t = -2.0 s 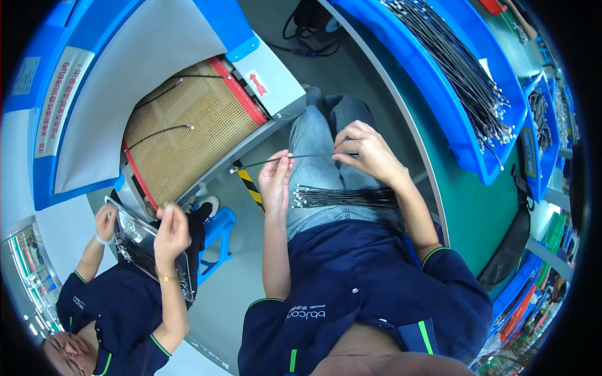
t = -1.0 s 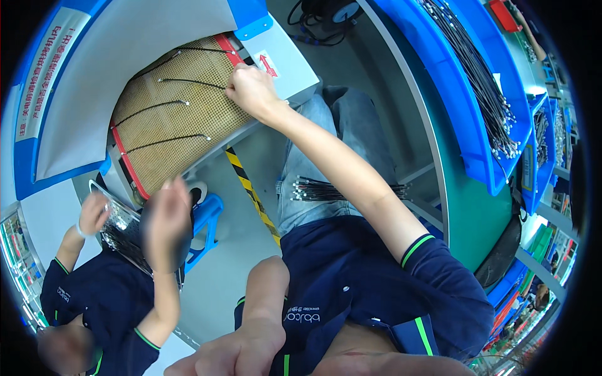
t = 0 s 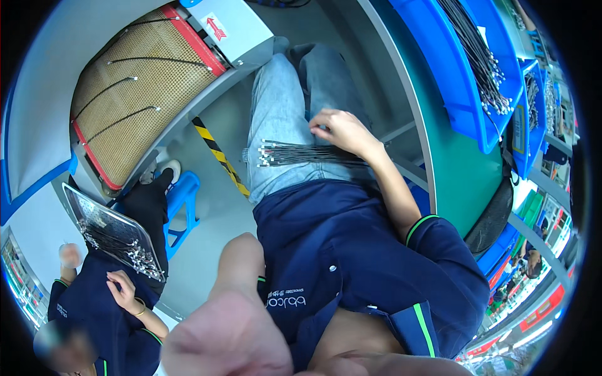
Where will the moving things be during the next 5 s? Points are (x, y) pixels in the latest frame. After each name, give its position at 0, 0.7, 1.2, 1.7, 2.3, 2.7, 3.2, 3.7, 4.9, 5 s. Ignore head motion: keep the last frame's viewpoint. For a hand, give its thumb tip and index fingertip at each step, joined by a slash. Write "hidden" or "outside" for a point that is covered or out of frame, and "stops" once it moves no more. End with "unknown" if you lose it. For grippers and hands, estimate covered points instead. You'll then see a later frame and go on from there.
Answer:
black cable with metal ends: hidden hidden hidden (337, 135) (339, 125) (338, 125) (332, 128) (320, 127) (270, 119) (269, 119)
left hand: outside (208, 301)/(202, 276) (274, 152)/(277, 140) (287, 148)/(279, 142) (280, 145)/(280, 139) (282, 145)/(281, 139) (280, 146)/(280, 140) (266, 143)/(267, 137) (230, 133)/(231, 124) (228, 134)/(229, 125)
right hand: (314, 132)/(315, 128) (324, 155)/(327, 148) (332, 148)/(334, 143) (305, 147)/(303, 139) (307, 141)/(302, 132) (307, 143)/(301, 133) (305, 140)/(299, 130) (311, 137)/(303, 126) (319, 116)/(319, 109) (321, 115)/(321, 107)

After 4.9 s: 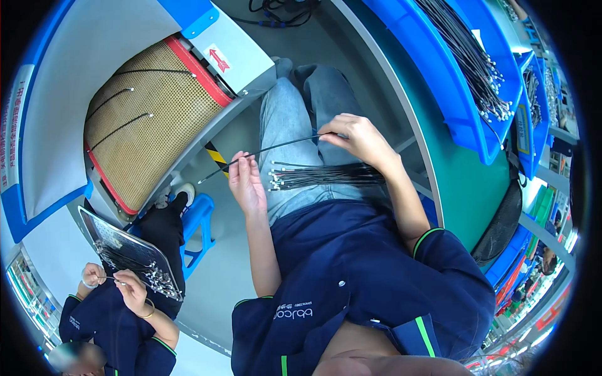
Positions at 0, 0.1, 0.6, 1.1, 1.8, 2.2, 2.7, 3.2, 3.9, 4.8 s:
black cable with metal ends: (277, 146) (276, 146) (276, 146) (279, 146) (275, 150) (276, 153) (290, 139) (284, 145) (266, 146) (155, 115)
left hand: (239, 161)/(240, 152) (237, 162)/(238, 153) (234, 164)/(235, 156) (234, 163)/(235, 155) (238, 162)/(239, 154) (244, 159)/(244, 150) (252, 152)/(252, 143) (246, 156)/(247, 147) (246, 154)/(246, 146) (308, 167)/(305, 155)
right hand: (323, 140)/(323, 133) (325, 139)/(324, 131) (328, 136)/(327, 130) (331, 138)/(333, 131) (333, 142)/(336, 135) (341, 139)/(342, 133) (351, 138)/(350, 130) (346, 140)/(344, 126) (314, 143)/(311, 130) (210, 105)/(213, 100)

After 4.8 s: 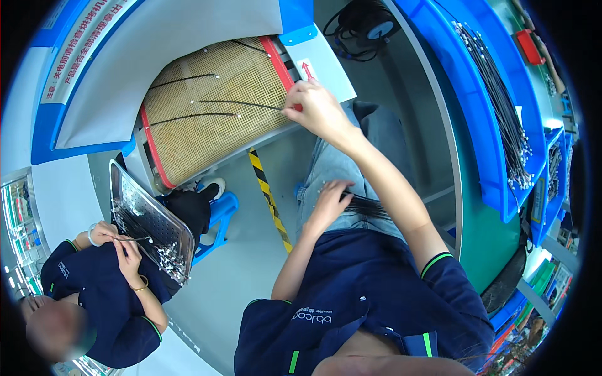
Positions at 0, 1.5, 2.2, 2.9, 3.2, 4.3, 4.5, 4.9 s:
black cable with metal ends: (245, 103) (262, 63) stops
black cable with metal ends: hidden (366, 182) (373, 182) (379, 180) (375, 178) (371, 177) (366, 179) (369, 172)
left hand: (351, 196)/(350, 184) (322, 189)/(320, 178) (330, 187)/(328, 182) (327, 190)/(327, 183) (333, 188)/(332, 182) (323, 182)/(323, 177) (323, 182)/(323, 177) (317, 178)/(314, 167)
right hand: (287, 113)/(291, 110) (368, 188)/(363, 181) (347, 189)/(347, 182) (352, 188)/(352, 181) (354, 189)/(353, 182) (361, 182)/(360, 176) (360, 184)/(359, 178) (371, 178)/(368, 170)

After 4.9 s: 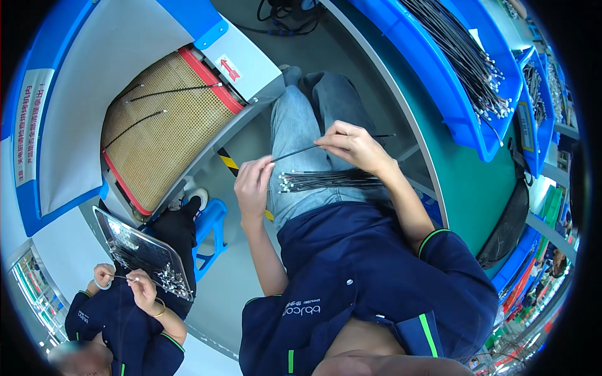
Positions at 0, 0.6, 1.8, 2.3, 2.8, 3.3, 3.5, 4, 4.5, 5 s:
black cable with metal ends: (322, 144) (314, 148) (297, 142) (299, 145) (300, 144) (289, 142) (280, 142) (206, 115) (168, 106) (172, 104)
left hand: (272, 165)/(265, 156) (288, 154)/(288, 146) (252, 162)/(253, 154) (256, 159)/(258, 153) (255, 158)/(257, 150) (257, 152)/(258, 145) (259, 150)/(258, 142) (310, 173)/(309, 164) (315, 177)/(316, 169) (315, 178)/(317, 171)
right hand: (325, 150)/(319, 143) (305, 154)/(303, 147) (347, 140)/(349, 134) (349, 145)/(353, 139) (351, 144)/(352, 129) (321, 146)/(324, 138) (318, 143)/(319, 136) (245, 114)/(247, 106) (205, 101)/(209, 97) (227, 114)/(231, 106)

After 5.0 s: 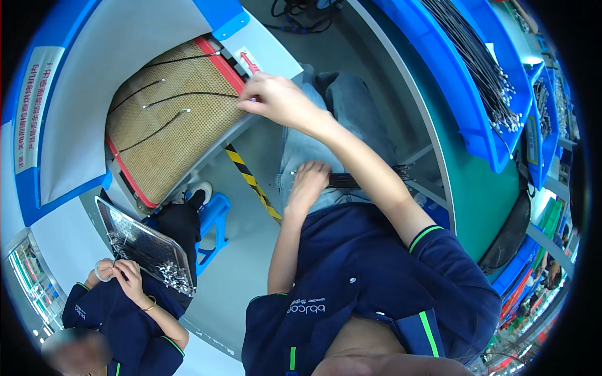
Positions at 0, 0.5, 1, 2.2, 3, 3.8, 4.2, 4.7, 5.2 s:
black cable with metal ends: (196, 93) (184, 67) stops
black cable with metal ends: hidden (345, 169) (352, 161) (349, 159) (329, 149) (321, 147) (302, 148) stops
left hand: (326, 178)/(328, 171) (317, 174)/(316, 165) (303, 172)/(303, 166) (313, 171)/(312, 165) (283, 166)/(280, 162) (297, 153)/(296, 146) (271, 158)/(271, 151) (267, 162)/(268, 153) (268, 163)/(269, 155)
right hand: (244, 108)/(248, 100) (343, 174)/(341, 169) (329, 172)/(325, 161) (324, 171)/(322, 164) (346, 150)/(347, 144) (337, 149)/(338, 143) (356, 141)/(355, 136) stops

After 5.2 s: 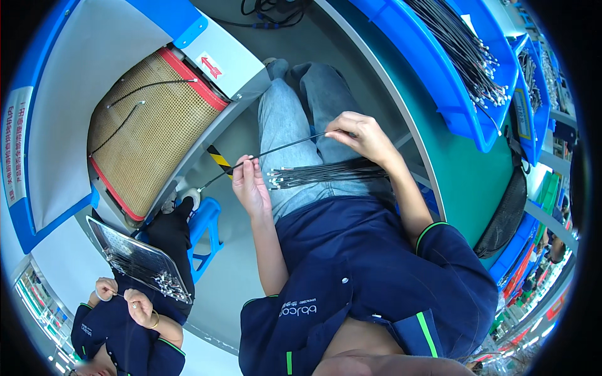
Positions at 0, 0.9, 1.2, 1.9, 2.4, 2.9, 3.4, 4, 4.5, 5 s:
black cable with metal ends: (273, 150) (273, 154) (277, 151) (231, 121) (161, 117) (160, 113) (165, 107) stops
left hand: (243, 164)/(243, 156) (248, 162)/(249, 155) (261, 154)/(261, 147) (302, 339)/(308, 329) (298, 290)/(305, 282) (289, 230)/(291, 222) (290, 372)/(303, 372) (271, 181)/(268, 166) (286, 173)/(285, 169) (285, 172)/(283, 167)
right hand: (328, 137)/(330, 131) (333, 144)/(335, 137) (328, 145)/(329, 136) (292, 124)/(294, 116) (196, 113)/(201, 108) (194, 112)/(197, 107) (321, 163)/(320, 158) (330, 168)/(330, 163) (303, 170)/(299, 163) (301, 170)/(298, 162)

